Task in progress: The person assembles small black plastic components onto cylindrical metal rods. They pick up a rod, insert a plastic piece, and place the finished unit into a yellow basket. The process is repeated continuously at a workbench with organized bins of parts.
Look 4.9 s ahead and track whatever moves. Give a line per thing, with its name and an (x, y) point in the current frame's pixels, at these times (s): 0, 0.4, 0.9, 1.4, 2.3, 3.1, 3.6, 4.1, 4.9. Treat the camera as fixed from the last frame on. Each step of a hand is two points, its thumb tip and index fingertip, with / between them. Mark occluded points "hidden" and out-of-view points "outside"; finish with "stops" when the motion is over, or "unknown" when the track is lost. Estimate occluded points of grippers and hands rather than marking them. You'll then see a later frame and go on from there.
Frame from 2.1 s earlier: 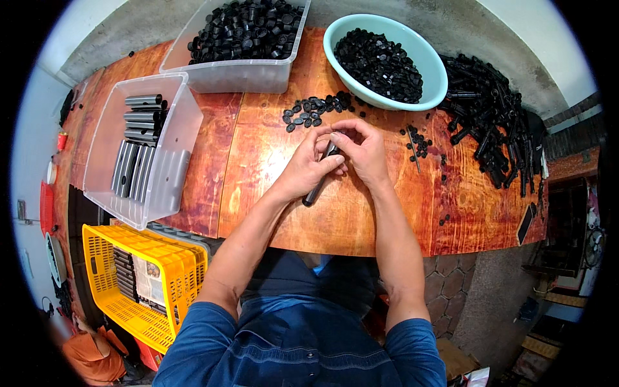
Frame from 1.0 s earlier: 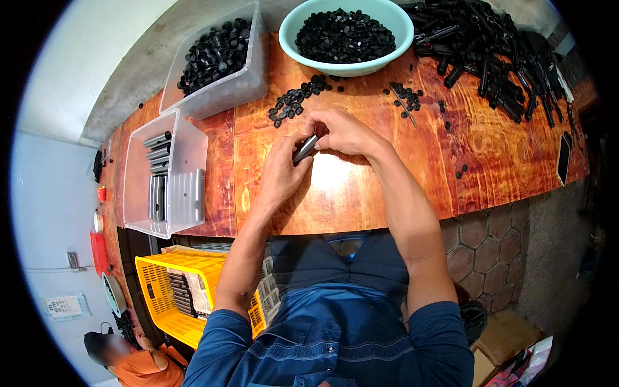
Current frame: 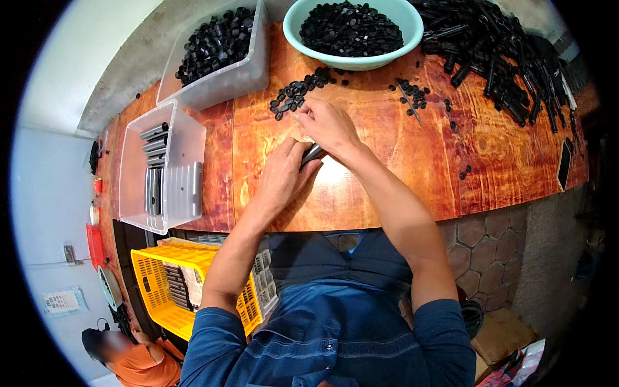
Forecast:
gray metal tube with side hole: (310, 154) (307, 156) (314, 162) (283, 157) (281, 166) (285, 164) (280, 165) stops
small black oval plastic piece: hidden hidden hidden (311, 148) hidden (303, 138) stops
left hand: (318, 162)/(310, 147) (319, 162)/(312, 150) (322, 167)/(315, 155) (283, 136)/(288, 131) (265, 145)/(285, 139) (269, 145)/(284, 140) stops
right hand: (301, 116)/(308, 118) (308, 113)/(308, 113) (303, 116)/(309, 115) (315, 95)/(315, 103) (311, 134)/(312, 129) (312, 140)/(312, 127) (354, 98)/(357, 95) (421, 98)/(425, 98) (409, 103)/(414, 106)

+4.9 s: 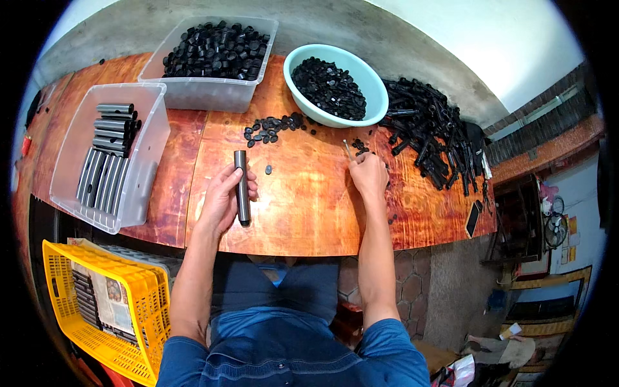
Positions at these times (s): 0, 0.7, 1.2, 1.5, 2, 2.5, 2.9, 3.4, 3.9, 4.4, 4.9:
thin metal pick tool: (350, 157) (297, 164) (280, 169) (299, 159) (278, 179) (273, 181) (273, 180) (281, 175) (324, 162) (324, 168) (324, 168)
left hand: (240, 169)/(247, 168) (242, 168)/(251, 167) (242, 169)/(254, 165) (241, 168)/(253, 166) (241, 168)/(255, 167) (243, 170)/(255, 163) (244, 170)/(254, 165) (242, 170)/(253, 166) (233, 166)/(248, 161) (230, 165)/(247, 166) (225, 163)/(243, 157)
right hand: (357, 161)/(359, 164) (297, 166)/(292, 161) (280, 166)/(280, 152) (295, 165)/(290, 152) (276, 180)/(272, 175) (271, 180)/(271, 176) (270, 180)/(269, 177) (276, 175)/(273, 173) (326, 166)/(321, 154) (322, 204)/(315, 195) (304, 349)/(300, 332)

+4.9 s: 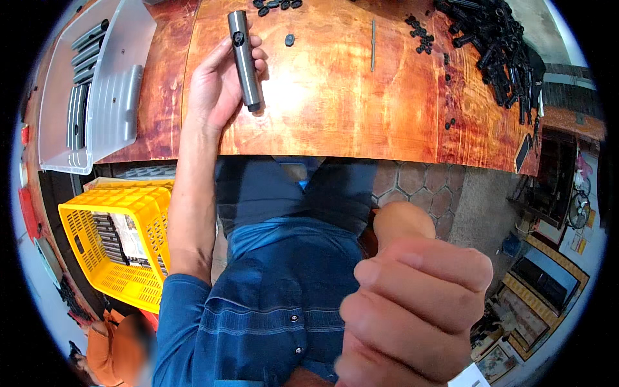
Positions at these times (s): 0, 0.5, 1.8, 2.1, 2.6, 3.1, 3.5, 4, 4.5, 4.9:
gray metal tube with side hole: (245, 61) (249, 61) (245, 62) (248, 63) (250, 64) (261, 68) (262, 68) (262, 68) (256, 73) (252, 75)
small black oval plastic piece: (289, 40) (289, 40) (275, 46) (274, 48) (277, 51) (259, 44) (263, 45) (263, 45) (259, 51) hidden
left hand: (224, 39)/(250, 29) (230, 39)/(256, 39) (232, 45)/(248, 31) (234, 44)/(248, 31) (236, 45)/(252, 34) (249, 48)/(262, 33) (252, 47)/(263, 34) (252, 46)/(266, 36) (254, 46)/(265, 43) (243, 50)/(257, 45)
right hand: (327, 349)/(322, 337) (313, 47)/(317, 36) (288, 52)/(293, 49) (287, 53)/(290, 48) (282, 57)/(287, 46) (270, 55)/(274, 40) (270, 56)/(272, 42) (270, 55)/(271, 44) (259, 61)/(260, 47) (256, 71)/(254, 47)

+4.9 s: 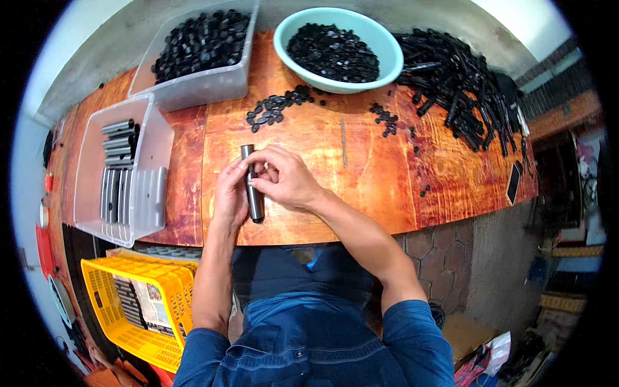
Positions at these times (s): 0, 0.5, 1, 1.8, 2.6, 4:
gray metal tube with side hole: (252, 184) (247, 185) (258, 156) (268, 167) (262, 174) (266, 175)
left hand: (244, 163)/(254, 158) (239, 162)/(250, 160) (257, 167)/(260, 142) (268, 176)/(269, 154) (267, 181)/(266, 163) (275, 180)/(270, 168)
right hand: (255, 181)/(251, 163) (257, 160)/(259, 144) (264, 157)/(262, 148) (286, 167)/(276, 157) (271, 158)/(269, 153) (261, 143)/(265, 126)

